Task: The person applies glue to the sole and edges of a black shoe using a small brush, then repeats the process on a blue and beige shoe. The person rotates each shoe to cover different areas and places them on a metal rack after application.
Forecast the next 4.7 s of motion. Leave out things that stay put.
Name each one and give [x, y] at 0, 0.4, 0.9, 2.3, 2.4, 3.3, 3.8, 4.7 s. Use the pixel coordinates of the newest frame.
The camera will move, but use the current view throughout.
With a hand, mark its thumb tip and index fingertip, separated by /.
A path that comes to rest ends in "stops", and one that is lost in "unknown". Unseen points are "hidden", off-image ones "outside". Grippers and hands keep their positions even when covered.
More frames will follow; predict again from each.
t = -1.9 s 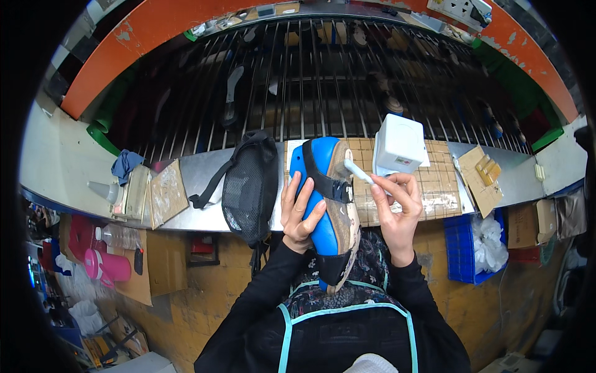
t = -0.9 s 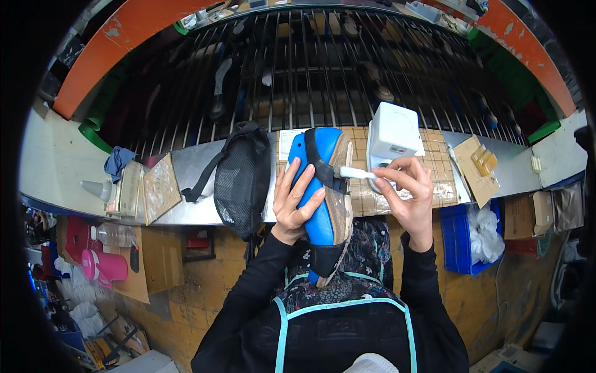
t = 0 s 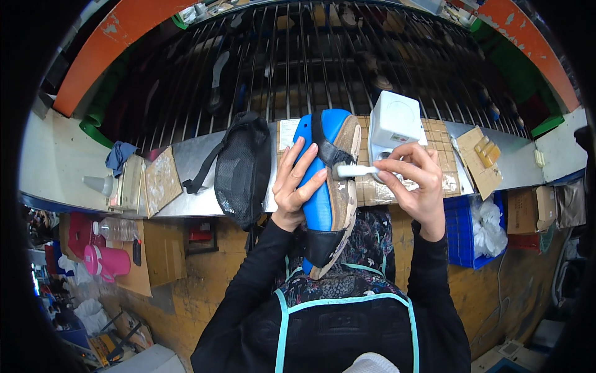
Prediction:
black-strap cork sandal on blue last: [329, 186] [323, 185] [317, 181] [316, 185] [316, 181] [315, 166] [314, 156] [315, 150]
small white glue brush: [357, 171] [362, 189] [353, 194] [348, 191] [349, 188] [352, 202] [360, 195] [361, 191]
left hand: [330, 182]/[327, 172] [328, 175]/[314, 168] [319, 178]/[311, 173] [314, 177]/[315, 170] [314, 175]/[315, 168] [314, 156]/[305, 148] [319, 148]/[305, 130] [310, 140]/[305, 118]
right hand: [381, 175]/[380, 164] [377, 189]/[373, 178] [367, 206]/[368, 196] [368, 196]/[368, 185] [369, 196]/[368, 185] [369, 207]/[371, 195] [373, 204]/[372, 195] [372, 200]/[374, 188]

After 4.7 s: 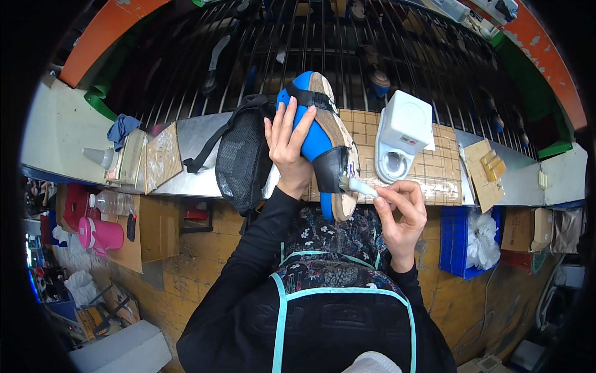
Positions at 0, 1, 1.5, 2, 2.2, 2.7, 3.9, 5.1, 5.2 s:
black-strap cork sandal on blue last: [322, 142] [326, 139] [341, 142] [346, 142] [347, 147] [353, 168] [356, 194] [284, 183] [277, 178]
small white glue brush: [364, 188] [369, 186] [380, 176] [375, 150] [374, 148] [376, 154] [375, 158] [411, 174] [406, 170]
left hand: [318, 130]/[316, 108] [317, 133]/[315, 105] [327, 136]/[325, 108] [336, 174]/[333, 135] [341, 194]/[341, 153] [348, 228]/[360, 193] [351, 244]/[364, 209] [210, 171]/[310, 131] [212, 154]/[307, 127]
right hand: [374, 199]/[378, 187] [377, 198]/[381, 186] [385, 186]/[390, 174] [386, 162]/[389, 148] [386, 158]/[388, 144] [385, 163]/[386, 151] [389, 164]/[388, 155] [422, 184]/[423, 182] [417, 179]/[419, 177]

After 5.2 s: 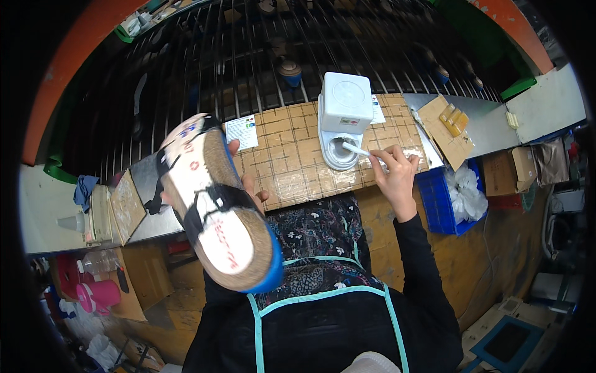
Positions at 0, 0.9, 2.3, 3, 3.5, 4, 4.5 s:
black-strap cork sandal on blue last: [219, 203] [266, 185] [267, 184] [275, 183] [268, 183] [266, 178] [266, 171]
small white glue brush: [359, 151] [354, 152] [277, 137] [300, 152] [288, 166] [285, 170] [294, 189]
left hand: [155, 198]/[233, 144] [219, 167]/[275, 159] [258, 191]/[267, 169] [241, 167]/[276, 156] [241, 170]/[270, 160] [242, 172]/[262, 162] [241, 163]/[254, 150]
right hand: [373, 157]/[374, 154] [371, 157]/[373, 158] [299, 148]/[299, 135] [316, 159]/[315, 150] [304, 177]/[304, 165] [305, 178]/[301, 165] [313, 191]/[309, 179]

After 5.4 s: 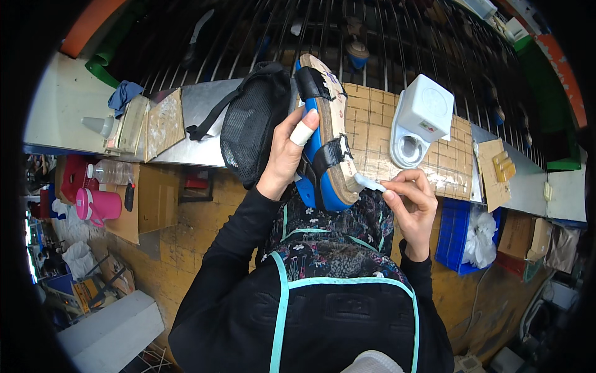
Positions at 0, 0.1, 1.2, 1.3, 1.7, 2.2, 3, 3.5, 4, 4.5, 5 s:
black-strap cork sandal on blue last: [323, 135] [322, 135] [332, 144] [333, 148] [324, 175] [343, 208] [334, 163] [329, 126] [306, 125] [217, 79] hidden
small white glue brush: [371, 184] [368, 180] [376, 173] [376, 172] [355, 169] [347, 185] [375, 134] [355, 141] [366, 98] [377, 124] [388, 133]
left hand: [314, 113]/[327, 108] [315, 114]/[323, 109] [331, 93]/[348, 105] [333, 96]/[354, 108] [333, 130]/[368, 155] [343, 177]/[376, 217] [322, 118]/[361, 136] [264, 109]/[329, 99] [302, 125]/[330, 121] [203, 77]/[257, 54] unknown
right hand: [383, 191]/[384, 180] [381, 191]/[384, 180] [389, 181]/[393, 167] [390, 178]/[392, 165] [371, 168]/[370, 154] [362, 179]/[357, 167] [399, 147]/[398, 134] [379, 154]/[384, 142] [399, 114]/[397, 105] [378, 135]/[369, 130] [401, 135]/[400, 119]

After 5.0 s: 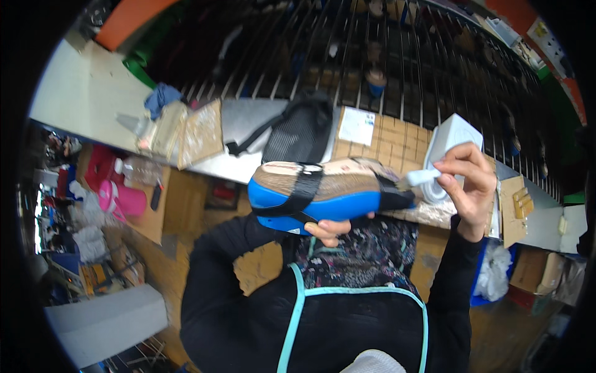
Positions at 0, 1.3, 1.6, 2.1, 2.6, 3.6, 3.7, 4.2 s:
black-strap cork sandal on blue last: hidden hidden hidden [328, 207] [260, 65] [293, 52] stops
small white glue brush: [424, 175] [375, 205] [380, 204] [453, 126] [387, 89] [438, 84] [457, 119] [449, 200]
black-strap cork sandal on blue last: [375, 80] [375, 80] [375, 80] [375, 80] [375, 80] [379, 90] [382, 123] [324, 149]
right hand: [435, 178]/[435, 163] [400, 207]/[397, 197] [405, 206]/[402, 197] [453, 152]/[448, 138] [375, 92]/[370, 105] [398, 100]/[417, 106] [416, 157]/[436, 148] [454, 210]/[458, 209]

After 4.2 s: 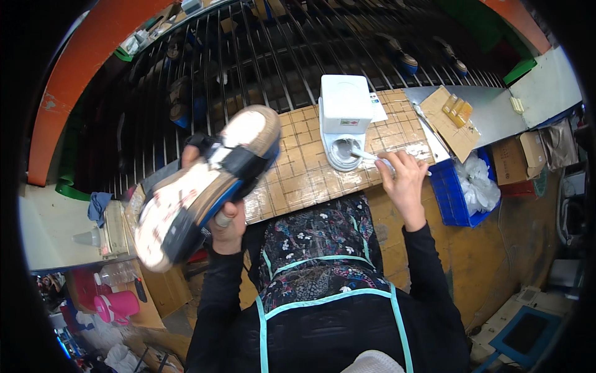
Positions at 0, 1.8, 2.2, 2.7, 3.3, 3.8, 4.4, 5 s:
small white glue brush: [367, 156] [295, 135] [294, 148] [295, 152] [297, 151] [293, 161] [309, 164] [301, 182]
black-strap cork sandal on blue last: [210, 186] [263, 196] [257, 194] [258, 194] [258, 194] [259, 198] [254, 199] [254, 191]
left hand: [233, 213]/[196, 154] [273, 185]/[264, 183] [268, 182]/[262, 180] [270, 180]/[264, 177] [270, 179]/[262, 174] [269, 181]/[263, 176] [265, 177]/[245, 179] [264, 177]/[253, 178]
right hand: [378, 162]/[381, 159] [315, 151]/[315, 135] [313, 153]/[311, 142] [318, 155]/[314, 144] [321, 153]/[317, 139] [320, 159]/[314, 147] [323, 166]/[321, 154] [317, 191]/[315, 180]

